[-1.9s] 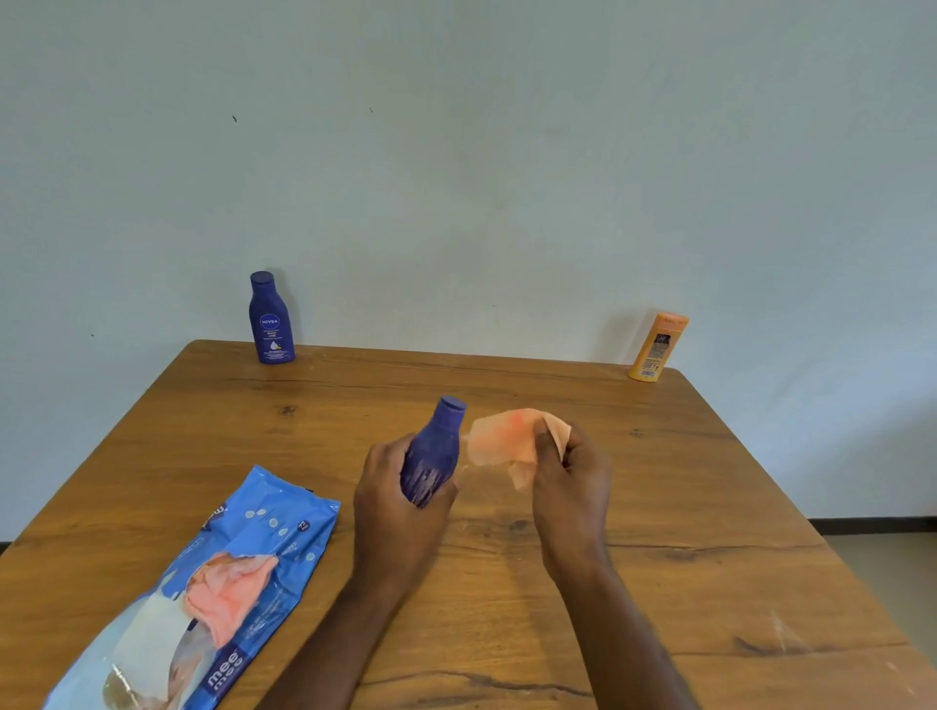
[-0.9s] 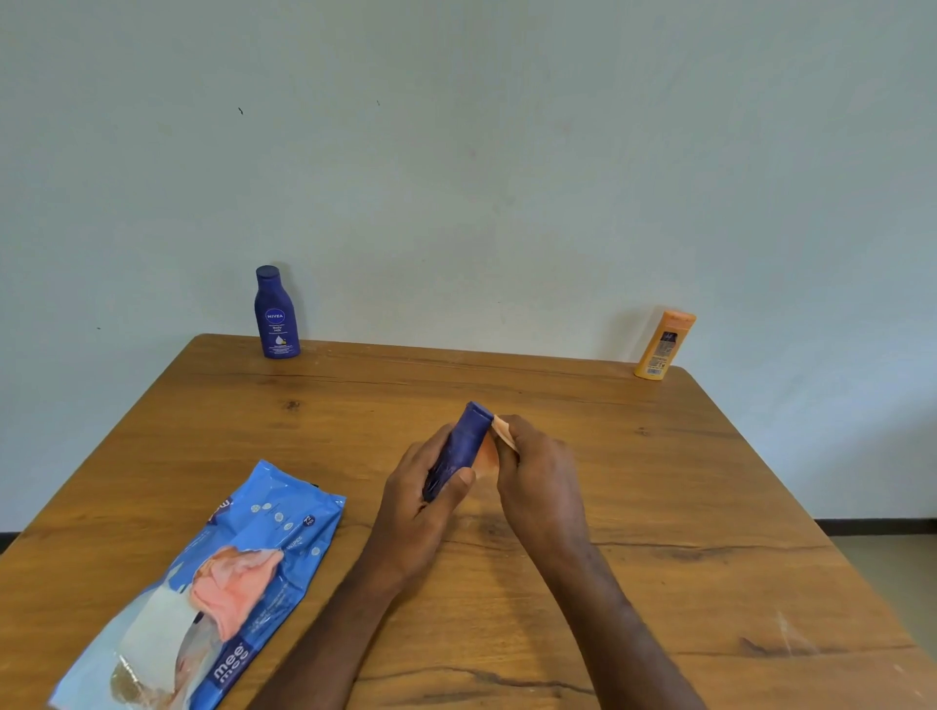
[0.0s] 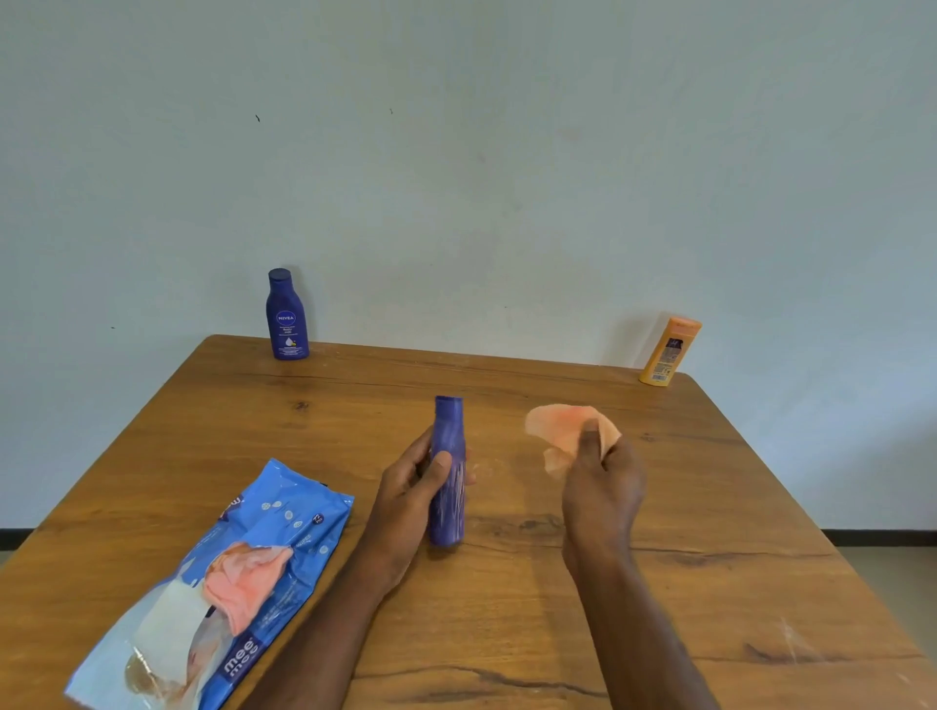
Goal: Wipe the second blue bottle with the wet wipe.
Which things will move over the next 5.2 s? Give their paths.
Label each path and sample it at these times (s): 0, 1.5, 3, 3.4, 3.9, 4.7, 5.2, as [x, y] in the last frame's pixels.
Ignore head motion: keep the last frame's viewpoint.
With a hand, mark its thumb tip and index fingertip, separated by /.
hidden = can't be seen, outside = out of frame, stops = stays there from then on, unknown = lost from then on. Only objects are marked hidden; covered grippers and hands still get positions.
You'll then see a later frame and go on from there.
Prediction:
plain dark blue bottle: [448, 473] [450, 532] [449, 505] [463, 542] [437, 550] [446, 558] [447, 540]
peach wet wipe: [568, 432] [461, 479] [454, 558] [564, 531] [460, 492] [450, 498] [471, 554]
left hand: [453, 451]/[451, 425] [445, 465]/[459, 456] [443, 467]/[452, 463] [441, 467]/[450, 461] [445, 472]/[455, 464] [441, 470]/[449, 466] [439, 464]/[447, 459]
right hand: [593, 424]/[584, 414] [459, 501]/[457, 450] [471, 627]/[436, 570] [582, 526]/[550, 515] [448, 532]/[452, 478] [452, 533]/[440, 485] [478, 616]/[466, 548]

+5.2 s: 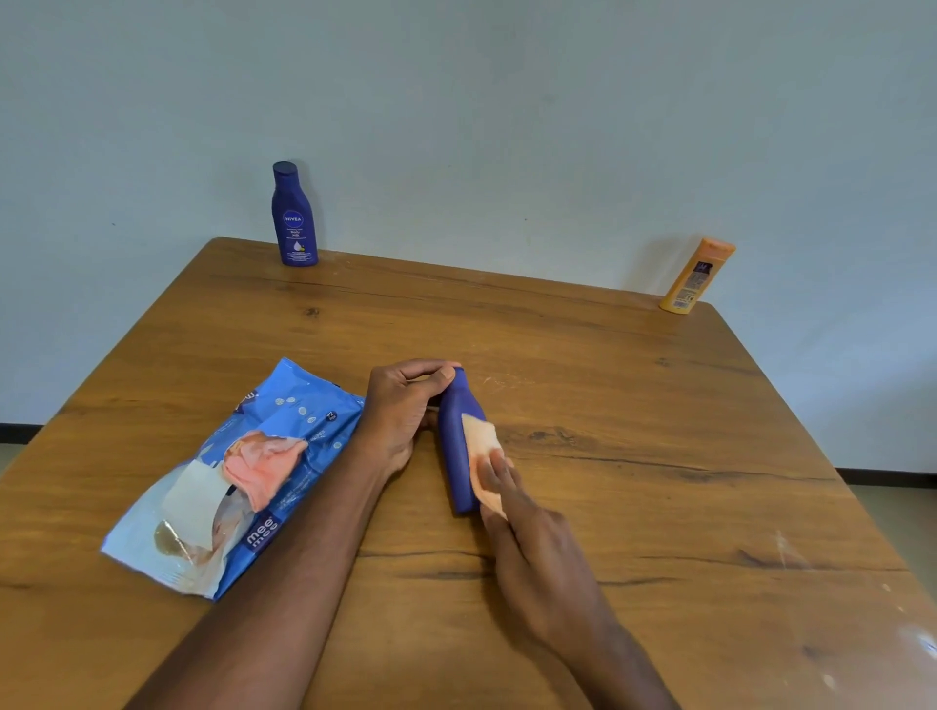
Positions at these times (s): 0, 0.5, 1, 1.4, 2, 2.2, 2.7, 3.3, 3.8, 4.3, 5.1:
plain dark blue bottle: [458, 444] [468, 419] [472, 447] [464, 423] [448, 453] [445, 443] [446, 427] [476, 452] [487, 459] [464, 491] [461, 456]
peach wet wipe: [483, 454] [438, 445] [568, 407] [432, 463] [463, 389] [470, 442] [460, 472] [587, 419] [565, 405] [460, 402] [486, 421]
left hand: [452, 372]/[461, 367] [453, 379]/[462, 372] [459, 378]/[461, 372] [454, 379]/[459, 376] [447, 379]/[457, 368] [447, 379]/[459, 370] [461, 376]/[449, 384] [444, 388]/[462, 367] [463, 394]/[477, 385] [455, 401]/[472, 387] [451, 392]/[469, 384]
right hand: [487, 509]/[478, 448] [441, 507]/[418, 462] [570, 404]/[545, 394] [452, 510]/[420, 493] [464, 430]/[454, 383] [468, 500]/[453, 436] [450, 556]/[439, 485] [588, 421]/[566, 403] [574, 411]/[550, 402] [464, 452]/[443, 412] [482, 438]/[461, 466]

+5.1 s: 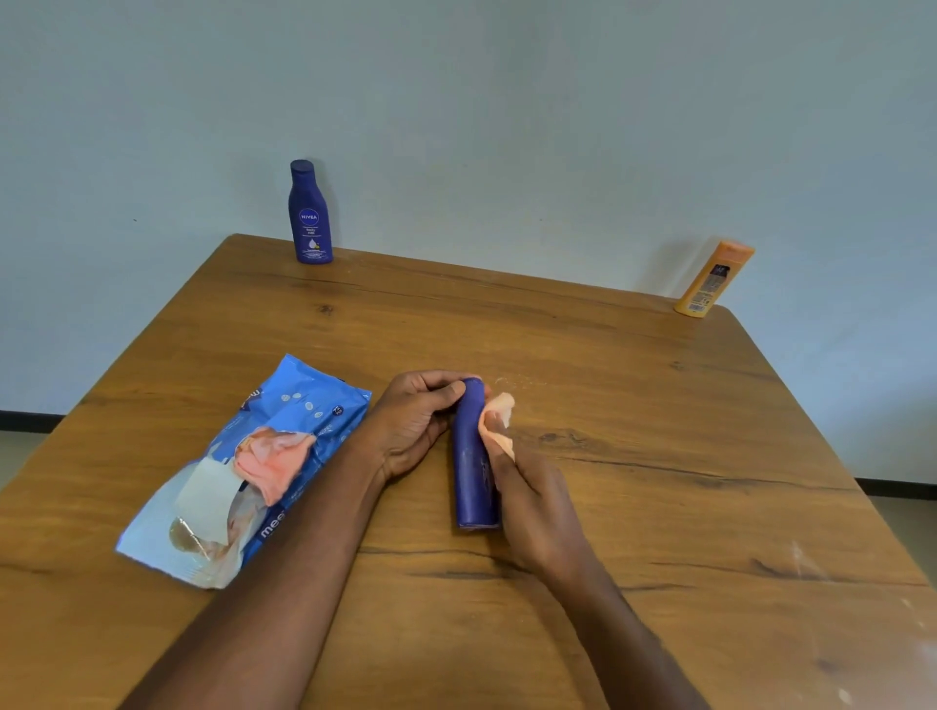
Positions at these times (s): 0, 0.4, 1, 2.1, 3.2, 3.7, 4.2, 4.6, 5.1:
plain dark blue bottle: [471, 457] [471, 388] [456, 515] [487, 457] [473, 456] [466, 446] [464, 377] [450, 464] [474, 425]
peach wet wipe: [498, 422] [461, 421] [477, 396] [551, 454] [496, 415] [495, 474] [461, 417] [467, 395] [490, 471]
right hand: [492, 438]/[471, 467] [438, 475]/[432, 419] [450, 433]/[451, 384] [546, 469]/[523, 447] [490, 415]/[475, 411] [500, 505]/[483, 461] [437, 478]/[436, 429] [460, 434]/[465, 382] [504, 518]/[477, 479]

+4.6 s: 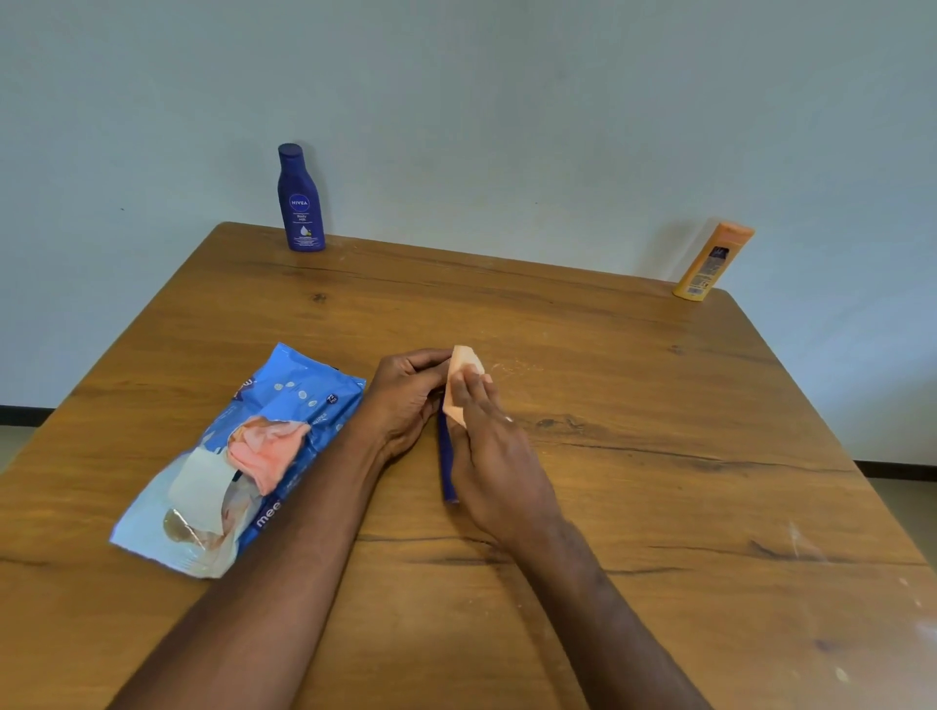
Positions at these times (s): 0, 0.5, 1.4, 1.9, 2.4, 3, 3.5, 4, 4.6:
plain dark blue bottle: [447, 451] [470, 411] [480, 462] [499, 387] [498, 369] [487, 365] [477, 361] [471, 362] [453, 371]
peach wet wipe: [463, 381] [486, 457] [551, 463] [596, 399] [537, 351] [535, 323] [509, 350] [523, 334] [495, 339]
left hand: [460, 366]/[468, 357] [465, 370]/[471, 358] [448, 521]/[511, 432] [496, 408]/[510, 371] [513, 389]/[527, 346] [500, 379]/[509, 359] [501, 373]/[509, 342] [485, 370]/[490, 361] [486, 366]/[497, 347]
right hand: [456, 420]/[460, 368] [501, 503]/[473, 465] [574, 455]/[553, 446] [632, 397]/[595, 382] [529, 397]/[537, 338] [596, 302]/[550, 301] [510, 372]/[509, 328] [569, 312]/[519, 311] [479, 359]/[464, 322]

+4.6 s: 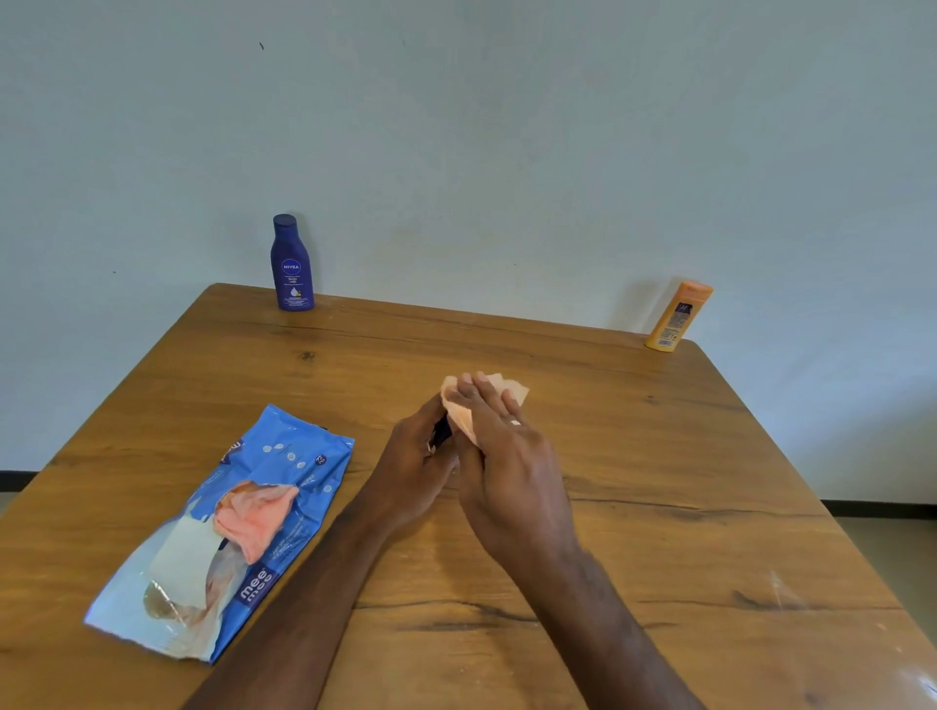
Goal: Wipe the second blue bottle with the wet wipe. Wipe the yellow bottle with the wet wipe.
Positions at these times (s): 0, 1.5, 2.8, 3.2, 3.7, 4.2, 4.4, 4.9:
plain dark blue bottle: [441, 432] [426, 308] [442, 285] [455, 288] stops
peach wet wipe: [480, 401] [494, 351] [500, 338] [501, 337] [569, 338] [734, 370] [743, 379] [735, 405]
yellow bottle: [678, 316] [678, 316] [678, 316] [678, 316] [678, 316] [678, 316] [683, 318] [693, 340]
left hand: [472, 425]/[482, 406] [430, 331]/[414, 294] [437, 303]/[431, 270] [445, 312]/[444, 280] [515, 296]/[506, 299] [686, 313]/[691, 274] [691, 314]/[704, 279] [688, 308]/[695, 299]
right hand: [466, 420]/[451, 385] [518, 332]/[492, 342] [521, 326]/[518, 322] [521, 326]/[514, 322] [595, 329]/[578, 327] [773, 367]/[755, 361] [786, 377]/[767, 373] [777, 412]/[757, 406]

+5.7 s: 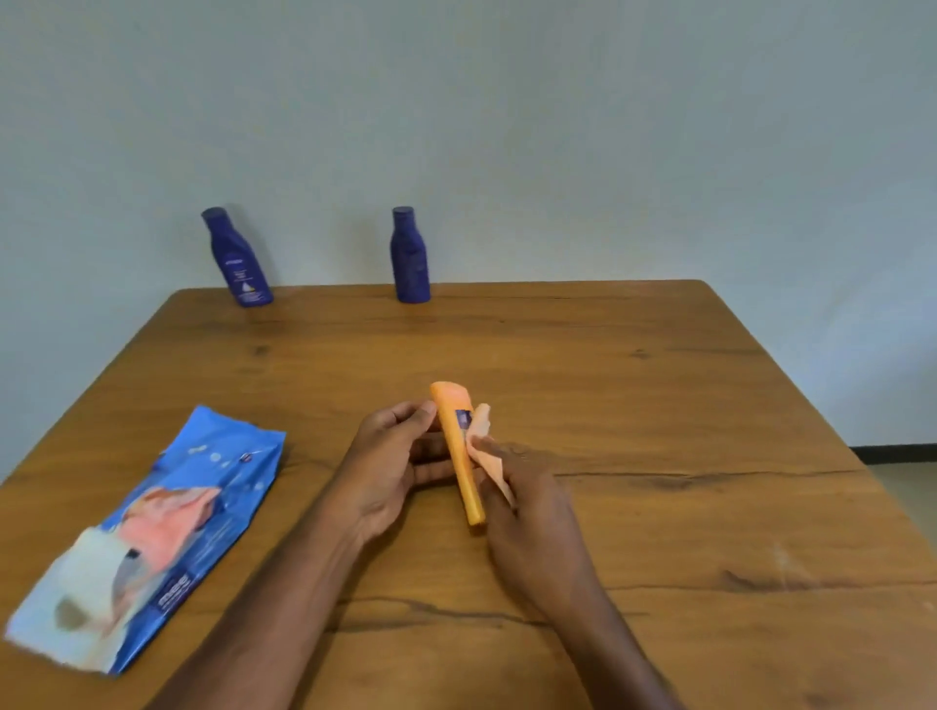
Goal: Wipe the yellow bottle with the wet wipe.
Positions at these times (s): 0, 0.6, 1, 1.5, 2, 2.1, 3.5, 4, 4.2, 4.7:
peach wet wipe: [485, 447] [523, 394] [413, 376] [391, 405] [390, 362] [384, 370] [405, 381] [508, 361] [443, 385] [430, 393]
yellow bottle: [461, 451] [413, 425] [423, 425] [414, 434] [409, 431] [407, 433] [399, 520] [412, 451] [418, 456] [406, 460]
left hand: [435, 407]/[453, 413] [422, 414]/[412, 363] [434, 427]/[422, 367] [425, 436]/[413, 378] [418, 421]/[408, 366] [416, 421]/[411, 368] [398, 398]/[431, 389] [372, 389]/[421, 397] [385, 393]/[436, 402] [407, 389]/[405, 388]
right hand: [484, 470]/[475, 429] [531, 396]/[506, 392] [428, 397]/[411, 352] [417, 409]/[371, 417] [400, 387]/[381, 367] [397, 396]/[385, 364] [388, 423]/[401, 367] [532, 361]/[509, 359] [435, 398]/[416, 416] [451, 390]/[420, 387]

